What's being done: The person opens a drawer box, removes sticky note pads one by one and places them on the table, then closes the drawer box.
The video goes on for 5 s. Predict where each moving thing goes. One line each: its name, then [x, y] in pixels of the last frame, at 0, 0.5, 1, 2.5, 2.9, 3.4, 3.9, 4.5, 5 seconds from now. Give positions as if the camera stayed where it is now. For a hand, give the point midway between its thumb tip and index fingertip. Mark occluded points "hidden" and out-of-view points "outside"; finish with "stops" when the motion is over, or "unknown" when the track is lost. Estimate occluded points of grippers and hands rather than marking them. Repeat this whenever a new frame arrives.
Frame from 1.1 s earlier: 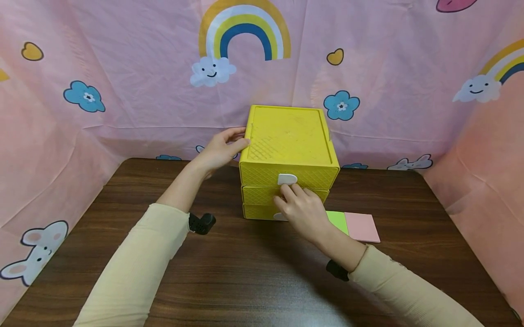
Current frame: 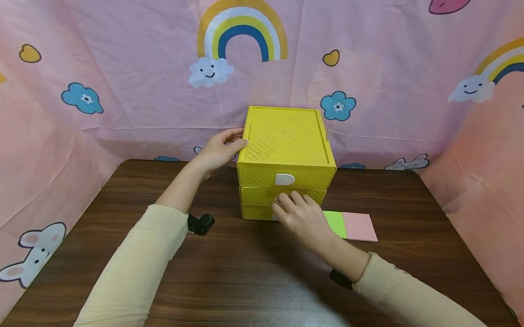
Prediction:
yellow plastic drawer with white handle: [278, 213] [278, 213] [278, 213] [280, 213] [280, 217] [279, 220] [280, 223] [280, 230] [280, 235]
right hand: [272, 203] [268, 216] [268, 216] [270, 215] [269, 219] [270, 224] [271, 233] [271, 248] [270, 258]

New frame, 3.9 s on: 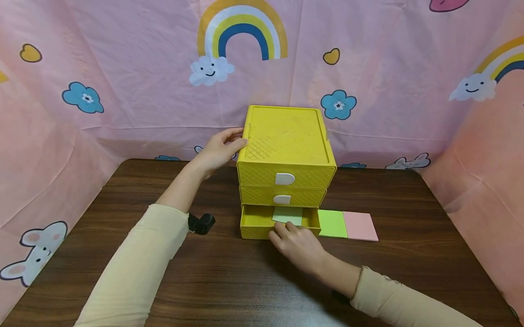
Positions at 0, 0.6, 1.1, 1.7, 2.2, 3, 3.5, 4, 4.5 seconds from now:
yellow plastic drawer with white handle: [280, 223] [279, 230] [279, 235] [279, 241] [279, 245] stops
right hand: [271, 233] [271, 247] [270, 258] [268, 274] [267, 284] [268, 291] [269, 292] [264, 293] [266, 283]

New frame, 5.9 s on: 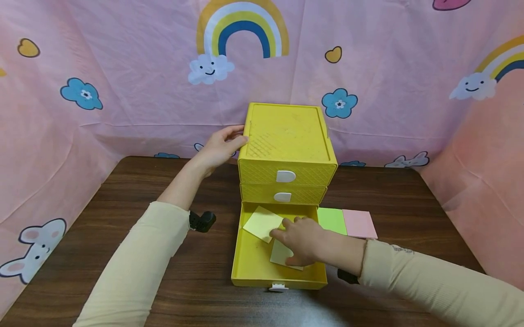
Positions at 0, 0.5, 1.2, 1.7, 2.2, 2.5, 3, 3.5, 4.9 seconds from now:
pale mint sticky note pad: [287, 251] [287, 251] [287, 250] [286, 249] [286, 248] [286, 248] [286, 248] [285, 244] [311, 227]
right hand: [272, 248] [274, 252] [271, 253] [273, 254] [273, 252] [274, 253] [274, 254] [274, 249] [299, 235]

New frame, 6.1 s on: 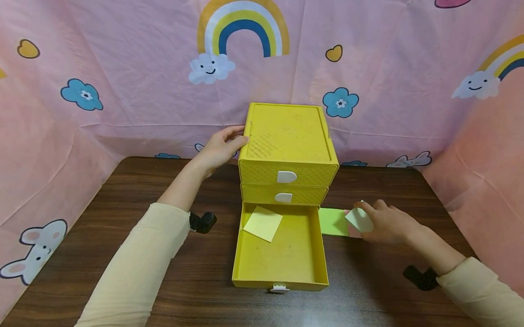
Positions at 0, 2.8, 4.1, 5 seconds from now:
pale mint sticky note pad: [360, 219] [388, 226] stops
right hand: [350, 220] [377, 221] [369, 215] [338, 216]

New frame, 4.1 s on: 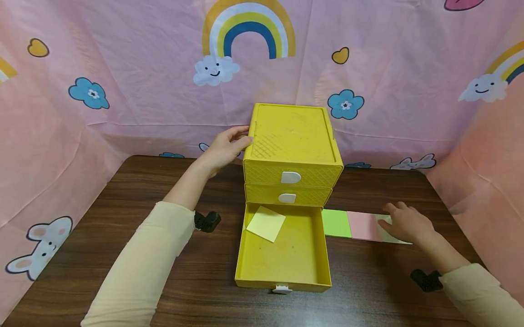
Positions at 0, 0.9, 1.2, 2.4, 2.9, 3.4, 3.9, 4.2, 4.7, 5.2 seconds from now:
right hand: [372, 217] [342, 218] [328, 220] [270, 231] [258, 231] [251, 231] stops

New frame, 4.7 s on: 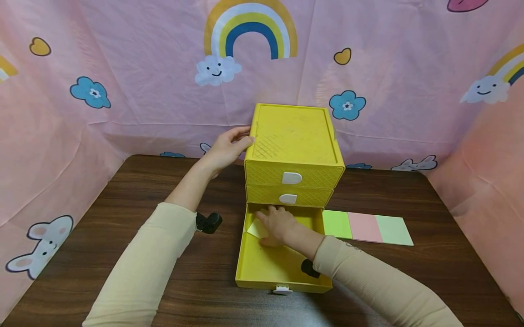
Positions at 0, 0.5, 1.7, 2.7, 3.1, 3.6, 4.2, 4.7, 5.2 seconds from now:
pale yellow sticky note pad: [266, 226] [267, 227] [267, 236] [293, 245] [306, 243] [325, 237] [354, 228] [376, 226] [395, 226]
right hand: [249, 228] [251, 230] [251, 240] [277, 250] [290, 248] [309, 240] [340, 231] [363, 228] [381, 225]

